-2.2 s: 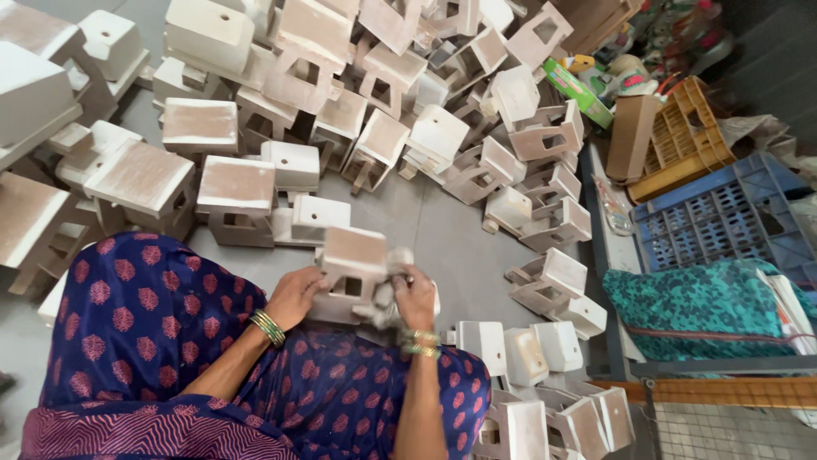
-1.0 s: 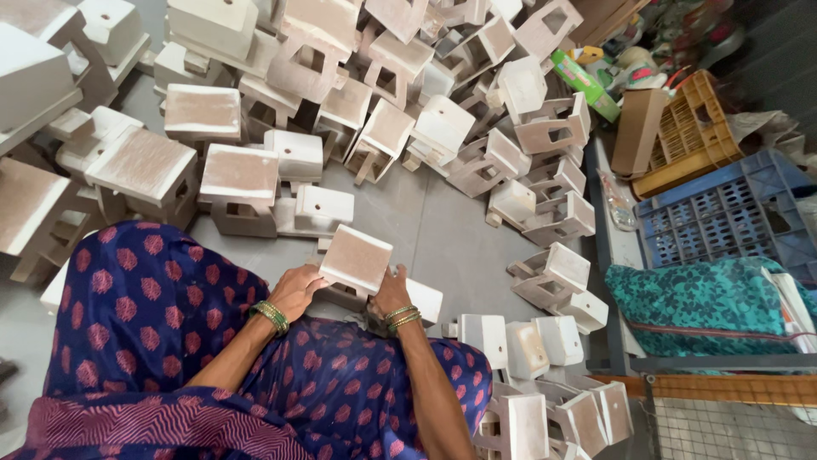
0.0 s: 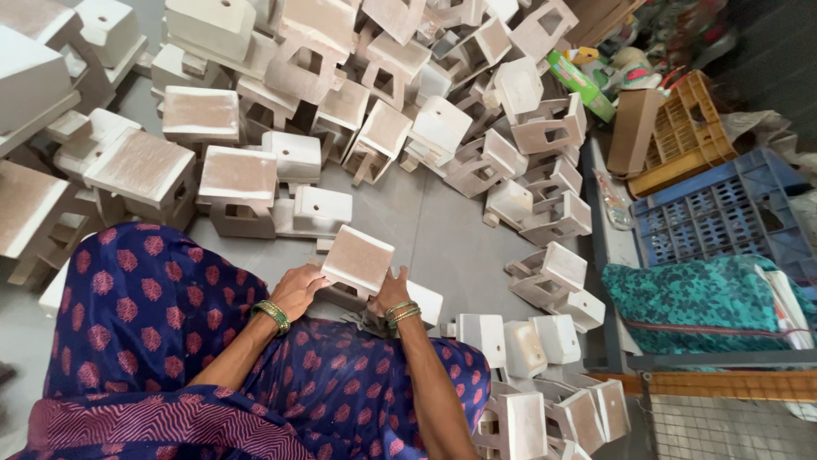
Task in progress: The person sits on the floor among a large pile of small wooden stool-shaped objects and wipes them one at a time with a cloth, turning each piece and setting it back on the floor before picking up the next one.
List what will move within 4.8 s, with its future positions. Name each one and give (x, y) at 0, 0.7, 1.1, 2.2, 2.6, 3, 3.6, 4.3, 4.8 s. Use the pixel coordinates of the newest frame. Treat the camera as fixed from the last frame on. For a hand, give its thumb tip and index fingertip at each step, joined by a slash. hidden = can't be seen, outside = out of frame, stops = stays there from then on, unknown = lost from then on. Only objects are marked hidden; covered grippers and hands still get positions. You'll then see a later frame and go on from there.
wooden toy engine with white hood: (366, 279) (366, 278) (366, 280) (366, 282) (366, 280) (362, 279) (367, 278) (392, 263) (443, 250)
grey wiping cloth: (370, 318) (365, 317) (365, 318) (370, 314) (375, 303) (396, 307) (424, 304) (417, 309) (411, 299)
left hand: (325, 280)/(326, 276) (325, 279)/(327, 274) (324, 279)/(325, 274) (333, 288)/(330, 286) (330, 285)/(325, 281) (330, 282)/(319, 285) (333, 276)/(318, 281) (317, 269)/(310, 244) (308, 264)/(307, 250)
right hand: (369, 300)/(363, 278) (370, 289)/(370, 276) (370, 288)/(371, 275) (374, 303)/(373, 297) (368, 315)/(368, 309) (418, 309)/(420, 290) (410, 305)/(446, 294) (414, 288)/(444, 273) (437, 280)/(454, 271)

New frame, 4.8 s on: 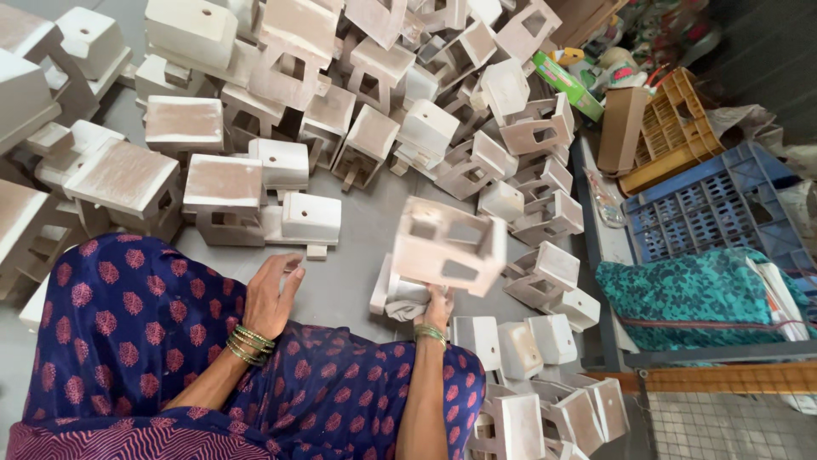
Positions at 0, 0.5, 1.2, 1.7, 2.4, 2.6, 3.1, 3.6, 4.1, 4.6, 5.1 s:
wooden toy engine with white hood: (437, 253) (444, 245) (353, 280) (345, 267) (345, 267) (344, 264) (351, 277) (349, 277) (348, 280) (346, 288) (339, 296)
grey wiping cloth: (406, 304) (431, 299) (409, 287) (321, 280) (346, 286) (334, 280) (305, 270) (340, 241) (332, 294) (329, 314) (379, 293)
left hand: (299, 271)/(298, 257) (298, 271)/(298, 261) (331, 307)/(307, 254) (317, 277)/(289, 261) (316, 277)/(288, 264) (319, 278)/(290, 264) (299, 272)/(289, 260) (308, 274)/(291, 275) (302, 264)/(298, 282) (322, 277)/(289, 276) (320, 282)/(300, 277)
right hand: (431, 284)/(449, 274) (453, 274)/(472, 269) (408, 271)/(423, 259) (334, 317)/(331, 281) (352, 312)/(350, 289) (345, 306)/(339, 289) (317, 303)/(314, 279) (339, 267)/(344, 251) (356, 312)/(353, 294) (341, 342)/(339, 327) (371, 303)/(384, 293)

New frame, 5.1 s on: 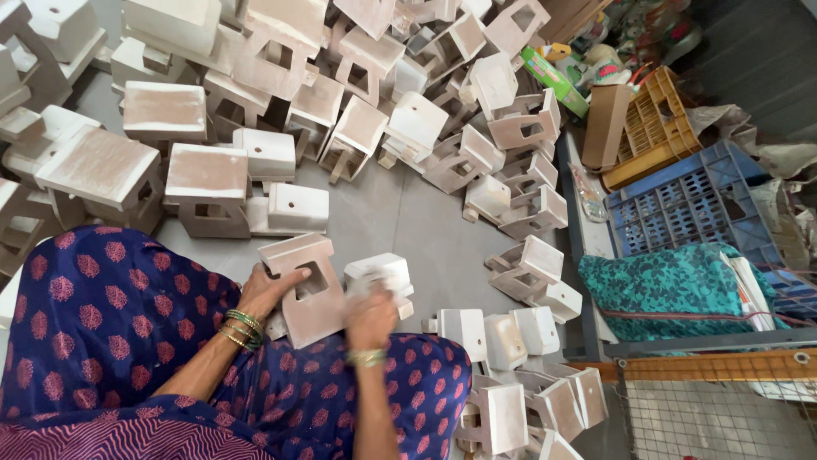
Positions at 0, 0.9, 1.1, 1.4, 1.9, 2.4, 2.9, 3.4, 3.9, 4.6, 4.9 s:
wooden toy engine with white hood: (325, 289) (336, 278) (338, 279) (338, 281) (358, 275) (358, 272) (354, 274) (371, 279) (374, 288) (368, 291) (367, 293)
grey wiping cloth: (366, 286) (376, 292) (406, 274) (396, 270) (423, 300) (290, 297) (188, 222) (311, 260) (309, 271) (298, 275) (269, 259)
left hand: (307, 275)/(285, 270) (318, 308)/(296, 244) (316, 309)/(295, 244) (316, 312)/(297, 247) (320, 298)/(303, 244) (260, 293)/(261, 283) (201, 239)/(178, 228) (296, 286)/(303, 261) (317, 305)/(321, 291) (294, 279)/(286, 262) (294, 273)/(277, 253)
right hand: (358, 296)/(371, 287) (382, 317)/(376, 307) (429, 291)/(431, 279) (401, 271)/(405, 271) (441, 286)/(442, 290) (350, 266)/(371, 247) (397, 271)/(384, 264) (407, 282)/(397, 267) (384, 290)/(379, 270) (379, 292)/(376, 276) (378, 294)/(374, 277)

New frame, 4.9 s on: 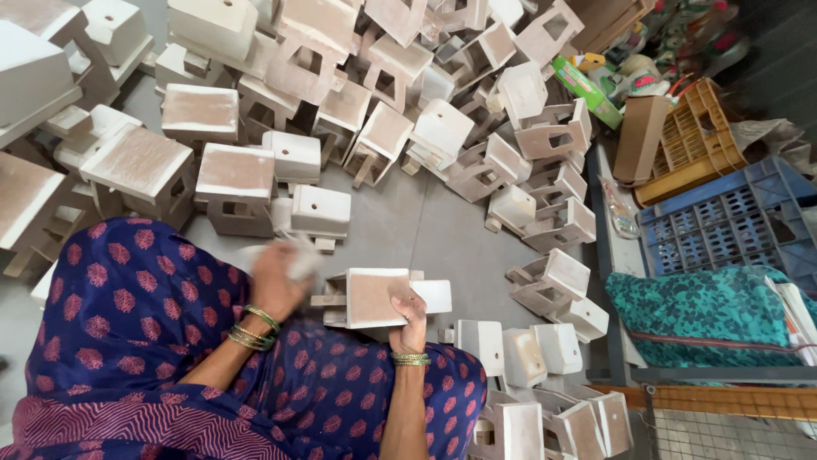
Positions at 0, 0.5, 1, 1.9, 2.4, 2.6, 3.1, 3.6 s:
wooden toy engine with white hood: (386, 299) (379, 302) (379, 303) (378, 301) (389, 290) (408, 283) (394, 291) (398, 289)
grey wiping cloth: (291, 259) (314, 289) (321, 291) (315, 289) (317, 275) (299, 271) (329, 295) (331, 290)
left hand: (315, 275)/(299, 254) (310, 329)/(334, 296) (312, 333)/(337, 300) (312, 333)/(330, 297) (308, 307)/(317, 285) (309, 296)/(304, 284) (328, 337)/(344, 319) (341, 326)/(355, 311)
right hand: (396, 300)/(393, 283) (383, 302)/(378, 286) (384, 303)/(377, 287) (382, 300)/(377, 284) (399, 293)/(400, 274) (427, 286)/(433, 276) (401, 290)/(401, 271) (404, 289)/(401, 269)

